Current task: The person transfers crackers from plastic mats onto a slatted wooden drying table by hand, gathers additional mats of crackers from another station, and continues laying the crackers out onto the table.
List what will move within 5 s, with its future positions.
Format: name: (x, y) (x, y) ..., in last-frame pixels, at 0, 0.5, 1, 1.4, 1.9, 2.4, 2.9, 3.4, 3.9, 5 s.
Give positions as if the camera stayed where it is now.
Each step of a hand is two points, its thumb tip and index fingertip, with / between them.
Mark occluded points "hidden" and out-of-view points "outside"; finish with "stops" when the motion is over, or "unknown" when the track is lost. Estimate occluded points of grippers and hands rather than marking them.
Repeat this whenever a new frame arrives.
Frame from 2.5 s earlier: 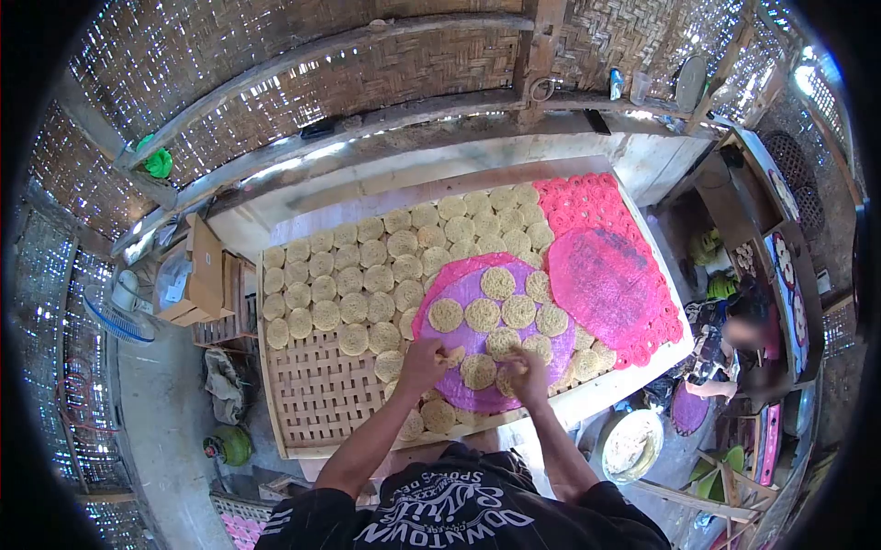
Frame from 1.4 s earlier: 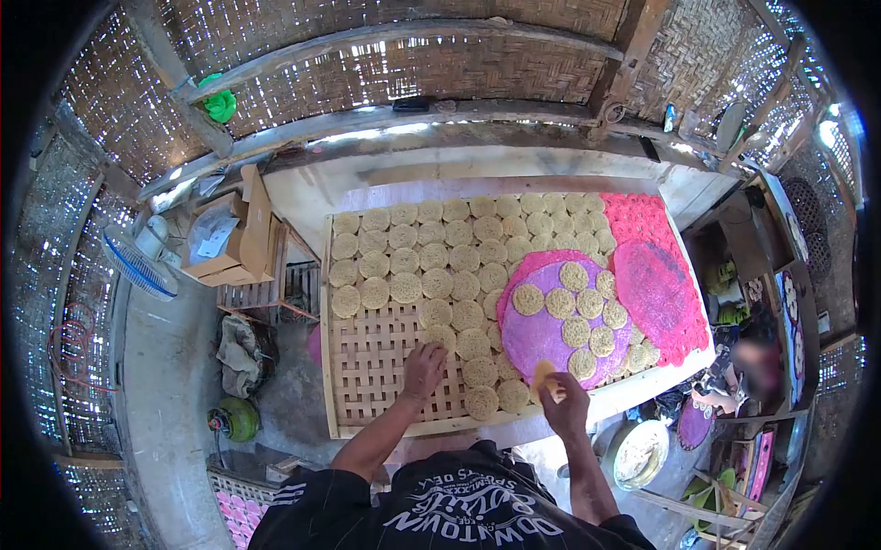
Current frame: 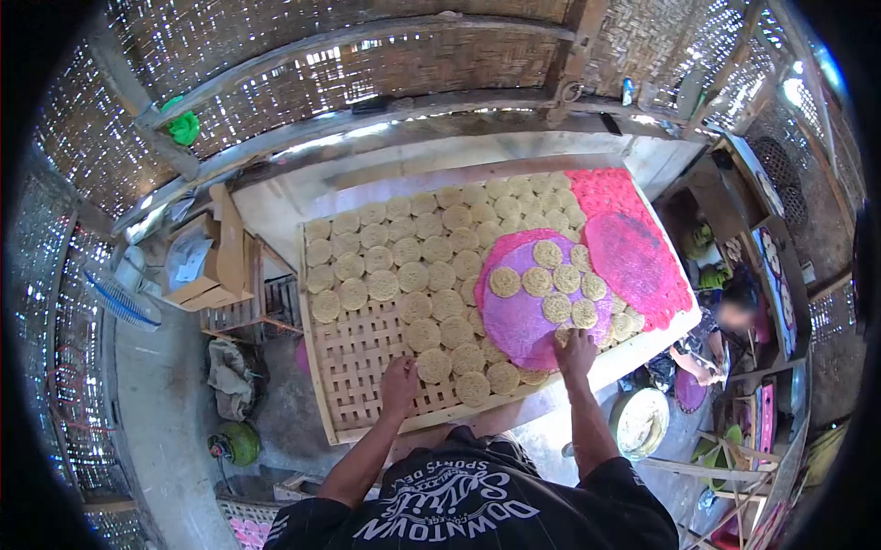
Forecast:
round yellow cracker: (564, 337) (597, 343) (450, 394) (441, 395) stops
round yellow cracker: (505, 282) (505, 282) (505, 282) (505, 282) (505, 282) (437, 299) (389, 321) (387, 312) stops
round yellow cracker: (537, 280) (537, 280) (537, 280) (537, 280) (537, 280) (537, 280) (537, 280) (537, 280) (535, 279) (394, 342)
left hand: (416, 366)/(411, 361) (407, 373)/(403, 366) (437, 393)/(439, 390) (431, 397)/(420, 390) (426, 394)/(414, 388) (396, 333)/(397, 332) (384, 318)/(379, 316) (374, 315)/(366, 311) (401, 323)/(394, 316) (387, 338)/(380, 337)
right hand: (557, 338)/(572, 332) (611, 347)/(607, 349) (460, 393)/(459, 389) (448, 392)/(455, 380) (508, 295)/(522, 294) (433, 301)/(434, 294) (393, 315)/(398, 307) (423, 292)/(436, 284) (540, 279)/(553, 283) (396, 338)/(405, 329)

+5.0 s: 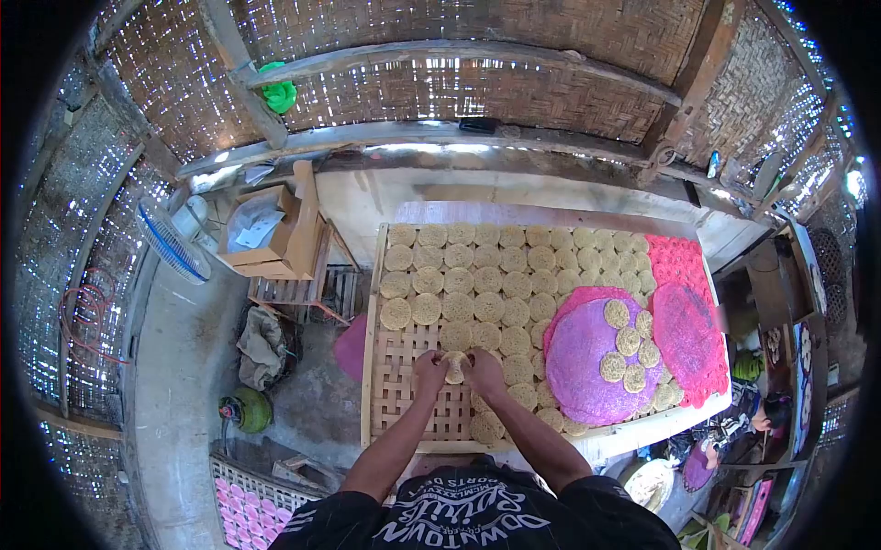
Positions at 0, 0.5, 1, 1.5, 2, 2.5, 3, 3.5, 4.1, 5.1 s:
round yellow cracker: (613, 367) (611, 364) (609, 367) (461, 407) (454, 400) stops
round yellow cracker: (635, 378) (635, 378) (635, 378) (635, 378) (635, 378) (635, 378) (632, 377) (521, 399) (455, 430) (454, 430)
left hand: (449, 360)/(443, 357) (447, 366)/(440, 355) (441, 370)/(435, 360) (454, 394)/(455, 395) (449, 398)/(441, 392) (446, 400)/(440, 389) (446, 393)/(441, 388) (470, 404)/(470, 409) (445, 431)/(446, 419) (443, 426)/(439, 423)
right hand: (460, 363)/(470, 356) (608, 357)/(620, 355) (613, 359)/(621, 361) (477, 416)/(477, 405) (463, 399)/(470, 389) (500, 388)/(508, 382) (636, 383)/(643, 384) (526, 404)/(532, 394) (465, 431)/(468, 416) (585, 375)/(590, 370)

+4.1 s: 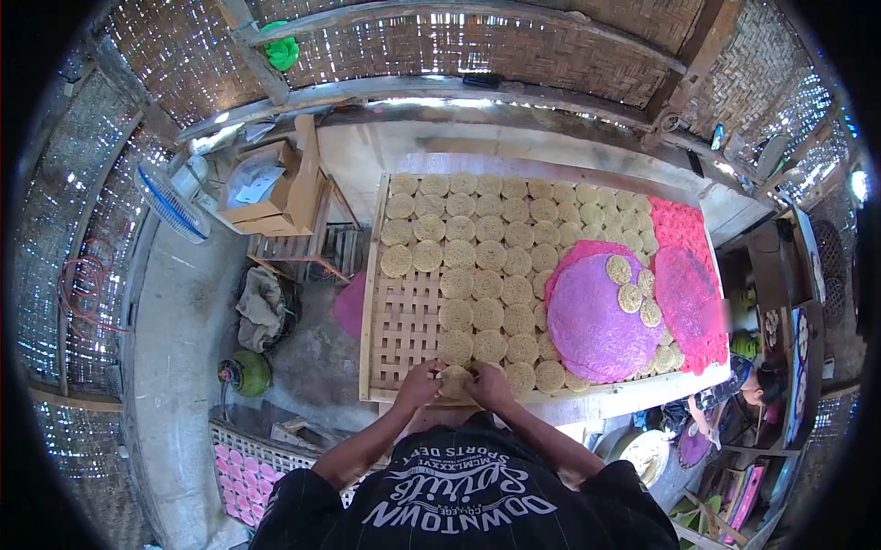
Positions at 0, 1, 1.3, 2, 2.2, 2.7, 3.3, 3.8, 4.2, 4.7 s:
round yellow cracker: (629, 298) (629, 298) (629, 297) (568, 304) (479, 356) (428, 305) (428, 284) stops
round yellow cracker: (618, 269) (618, 269) (618, 269) (618, 269) (618, 269) (618, 269) (618, 269) (619, 270) (603, 251) (406, 312)
left hand: (446, 381)/(446, 369) (443, 375)/(439, 372) (466, 371)/(461, 368) (508, 341)/(506, 344) (477, 328)/(476, 329) (424, 307)/(418, 296) (419, 287)/(407, 274) (418, 304)/(412, 293) (432, 315)/(427, 304) (397, 305)/(392, 294)
right hand: (466, 381)/(469, 365) (587, 327)/(592, 324) (636, 302)/(643, 297) (576, 308)/(579, 306) (489, 361)/(491, 346) (438, 304)/(447, 298) (444, 281)/(456, 271) (620, 279)/(628, 290) (592, 245)/(598, 248) (418, 317)/(420, 305)

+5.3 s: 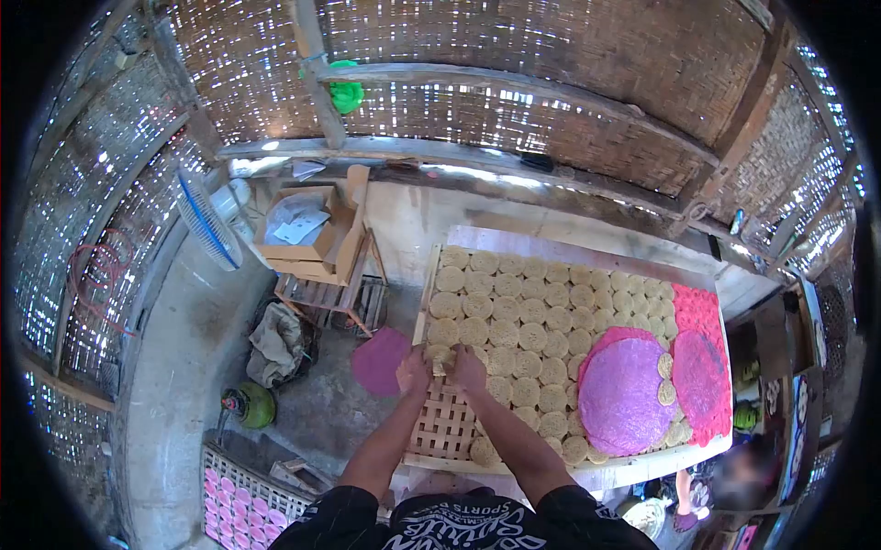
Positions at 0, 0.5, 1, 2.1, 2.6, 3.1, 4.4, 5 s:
purple plastic mat: (625, 396) (625, 396) (625, 396) (620, 377) (573, 379) (516, 347) (520, 349) (576, 334)
round yellow cracker: (666, 392) (666, 392) (664, 391) (576, 427) (531, 436) (522, 428) (426, 413) (475, 388)
round yellow cracker: (665, 366) (665, 366) (665, 366) hidden hidden hidden (487, 385) (584, 391)
left hand: (427, 357)/(424, 348) (443, 377)/(444, 370) (522, 405)/(522, 396) (584, 418)/(584, 408) (537, 420)/(531, 406) (531, 407)/(521, 411) (425, 413)/(423, 398) (470, 388)/(471, 376)
right hand: (445, 361)/(455, 349) (627, 393)/(636, 391) (671, 388)/(673, 398) (625, 391)/(634, 373) (602, 365)/(600, 353) (539, 411)/(535, 392) (500, 383)/(498, 381) (593, 396)/(592, 390)

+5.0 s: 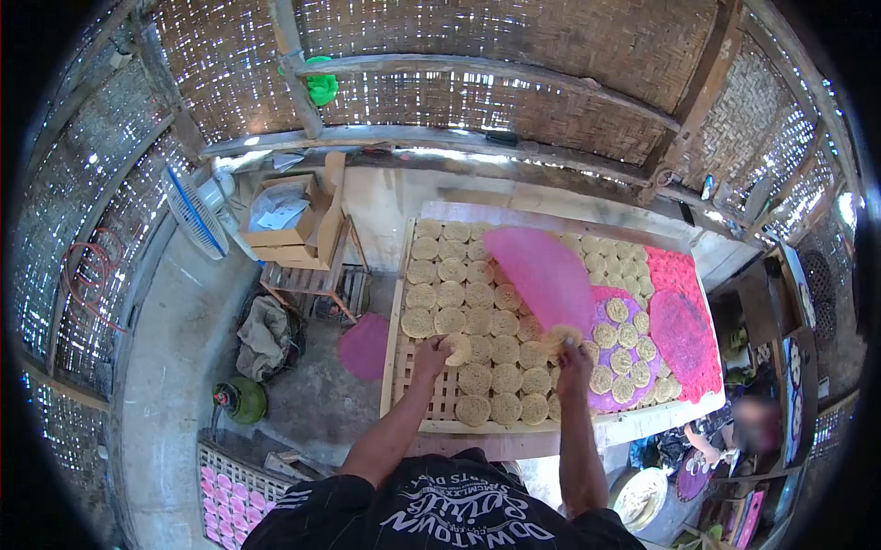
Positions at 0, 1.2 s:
purple plastic mat: (545, 282) (514, 288)
round yellow cracker: (560, 340) (429, 378)
left hand: (450, 348)/(450, 337) (427, 362)/(427, 364)
right hand: (569, 342)/(568, 337) (446, 390)/(438, 373)

